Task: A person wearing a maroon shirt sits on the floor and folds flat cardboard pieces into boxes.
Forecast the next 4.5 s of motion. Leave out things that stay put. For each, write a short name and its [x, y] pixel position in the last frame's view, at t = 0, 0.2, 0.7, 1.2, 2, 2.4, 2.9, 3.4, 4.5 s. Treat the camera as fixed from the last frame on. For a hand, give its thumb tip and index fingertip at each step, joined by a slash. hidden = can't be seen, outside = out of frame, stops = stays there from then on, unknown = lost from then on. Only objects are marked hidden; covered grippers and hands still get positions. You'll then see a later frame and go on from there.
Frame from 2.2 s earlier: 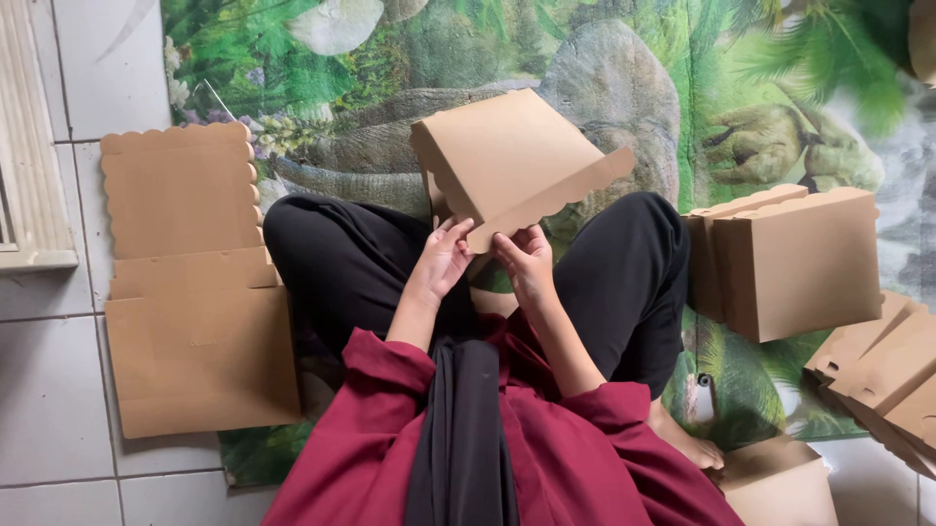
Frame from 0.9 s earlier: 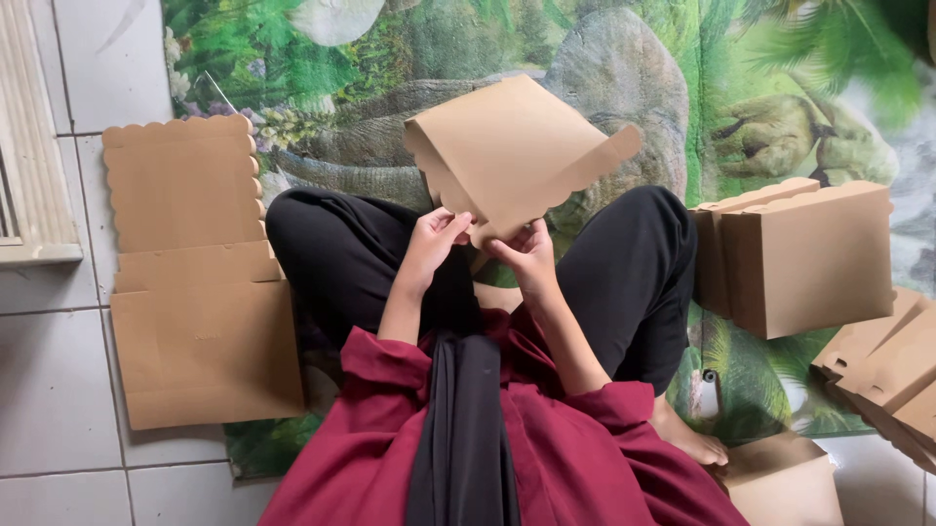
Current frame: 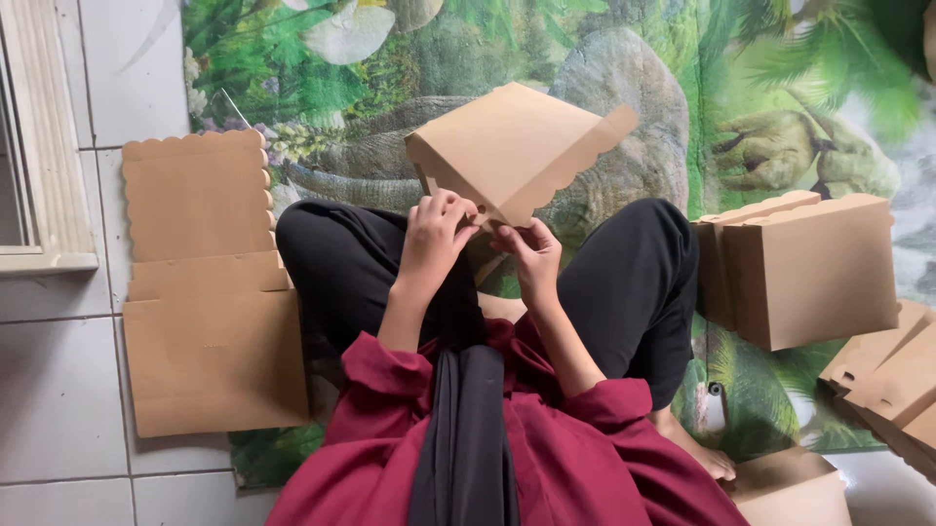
left hand: [475, 230]/[470, 214] [483, 216]/[478, 218] [499, 215]/[498, 213] [500, 215]/[497, 214] [499, 218]/[469, 218] [496, 208]/[485, 209] [483, 215]/[440, 213] [488, 216]/[483, 212] [479, 213]/[473, 213]

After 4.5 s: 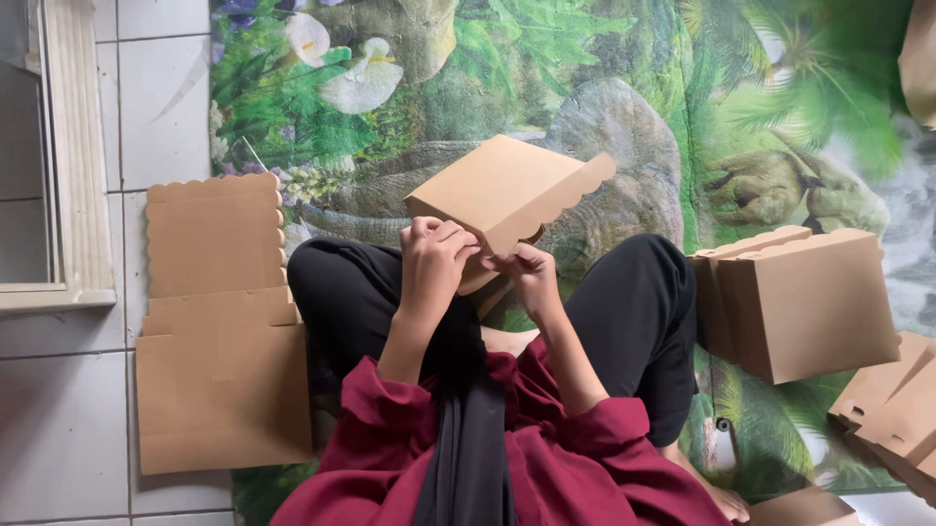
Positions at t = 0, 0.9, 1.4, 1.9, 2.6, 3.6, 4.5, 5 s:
brown cardboard box with scalloped lid: [499, 202] [501, 199] [506, 196] [505, 198] [499, 194] [489, 197] [484, 195] [470, 201]
left hand: [480, 249]/[473, 249] [489, 234]/[490, 226] [478, 239]/[480, 228] [483, 239]/[482, 232] [476, 241]/[471, 237] [469, 239]/[463, 238] [453, 255]/[460, 261] [427, 249]/[414, 248]
right hand: [496, 254]/[495, 258] [489, 252]/[494, 254] [491, 258]/[497, 258] [486, 254]/[494, 247] [485, 251]/[487, 256] [476, 260]/[481, 255] [579, 220]/[572, 224] [552, 189]/[564, 177]

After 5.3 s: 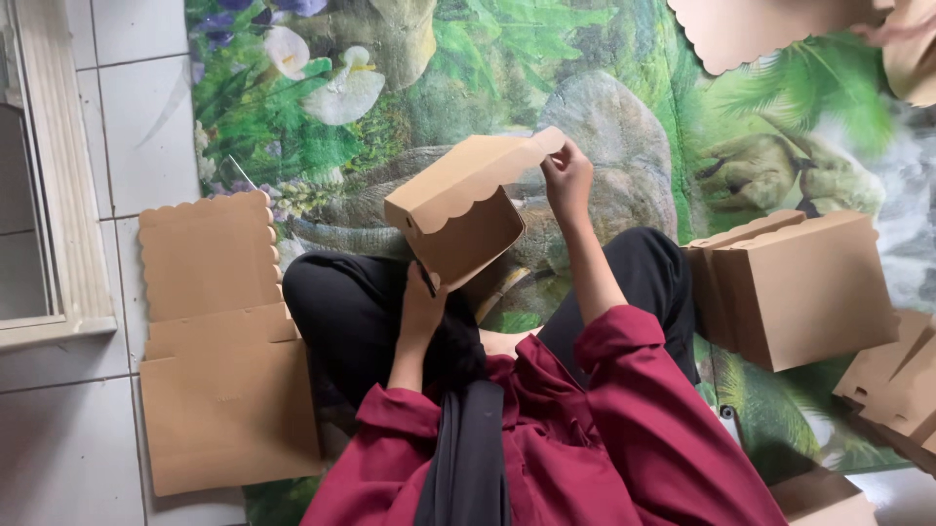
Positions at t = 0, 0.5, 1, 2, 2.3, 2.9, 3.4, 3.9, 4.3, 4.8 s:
brown cardboard box with scalloped lid: [464, 205] [486, 202] stops
left hand: [444, 280]/[413, 259] [460, 251]/[434, 221] [511, 269]/[506, 265] [502, 267]/[491, 261] [500, 269]/[488, 264] [498, 263]/[488, 266] [506, 264]/[496, 264] [496, 258]/[487, 265] [513, 258]/[502, 262] [510, 262]/[497, 266]
right hand: [536, 149]/[546, 133] [549, 248]/[551, 243] [528, 266]/[525, 269] [534, 246]/[530, 249] [531, 248]/[529, 251] [523, 263]/[519, 259] [533, 258]/[529, 251] [518, 261]/[517, 257] stops

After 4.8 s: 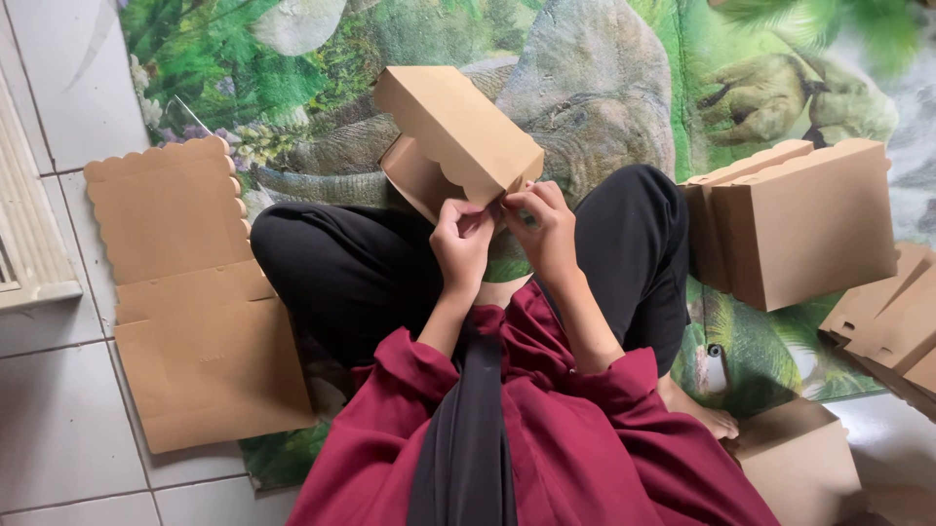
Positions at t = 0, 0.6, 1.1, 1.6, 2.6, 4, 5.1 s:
brown cardboard box with scalloped lid: [455, 145] [452, 145] [448, 137] [454, 140] [456, 136] [463, 132] [468, 123]
left hand: [491, 209]/[477, 214] [488, 208]/[479, 211] [477, 198]/[468, 199] [491, 209]/[473, 214] [497, 213]/[475, 202] [409, 173]/[400, 169] [441, 184]/[425, 183]
right hand: [504, 207]/[506, 203] [505, 209]/[506, 205] [486, 228]/[483, 211] [493, 201]/[491, 200] [499, 197]/[502, 188] [500, 191]/[535, 149] [488, 187]/[519, 136]

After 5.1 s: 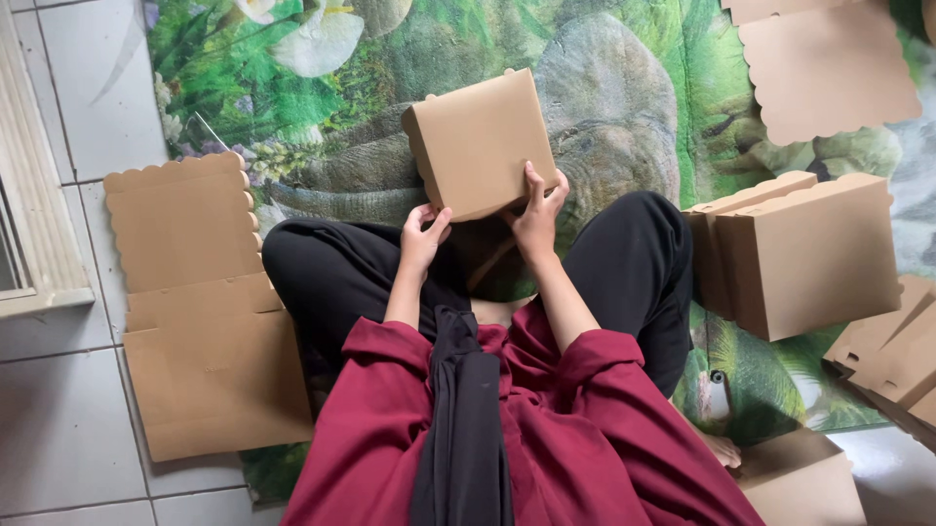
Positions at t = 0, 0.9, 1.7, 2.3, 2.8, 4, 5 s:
brown cardboard box with scalloped lid: [480, 149] [485, 145] [487, 143] [485, 139] [486, 139] [872, 274] [857, 286]
left hand: [451, 208]/[435, 205] [469, 212]/[428, 160] [456, 212]/[425, 161] [437, 214]/[425, 187] [441, 225]/[428, 195] [418, 220]/[415, 198] [290, 386]/[248, 388]
right hand: [497, 212]/[529, 163] [534, 179]/[554, 149] [536, 199]/[557, 143] [543, 204]/[550, 162] [544, 182]/[555, 175] [857, 359]/[833, 362] [588, 230]/[600, 208]

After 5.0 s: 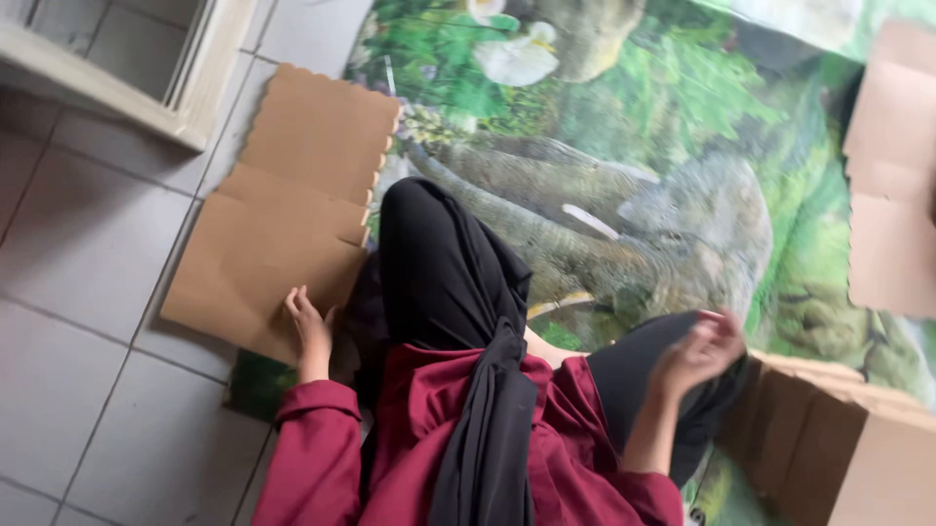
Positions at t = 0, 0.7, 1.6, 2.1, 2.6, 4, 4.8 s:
flat scalloped cardboard box blank: [285, 216] [294, 223] [512, 161] [623, 174] [611, 175] stops
left hand: [335, 308]/[303, 287] [275, 311]/[284, 293] [465, 151]/[479, 127] [519, 232]/[506, 204] [528, 254]/[539, 229] [533, 285]/[541, 249] [535, 284]/[541, 249]
right hand: [705, 325]/[726, 314] [458, 314]/[443, 299] [578, 253]/[570, 236] [652, 290]/[676, 284] [652, 307]/[671, 301] [637, 299]/[650, 293] [644, 306]/[638, 284]

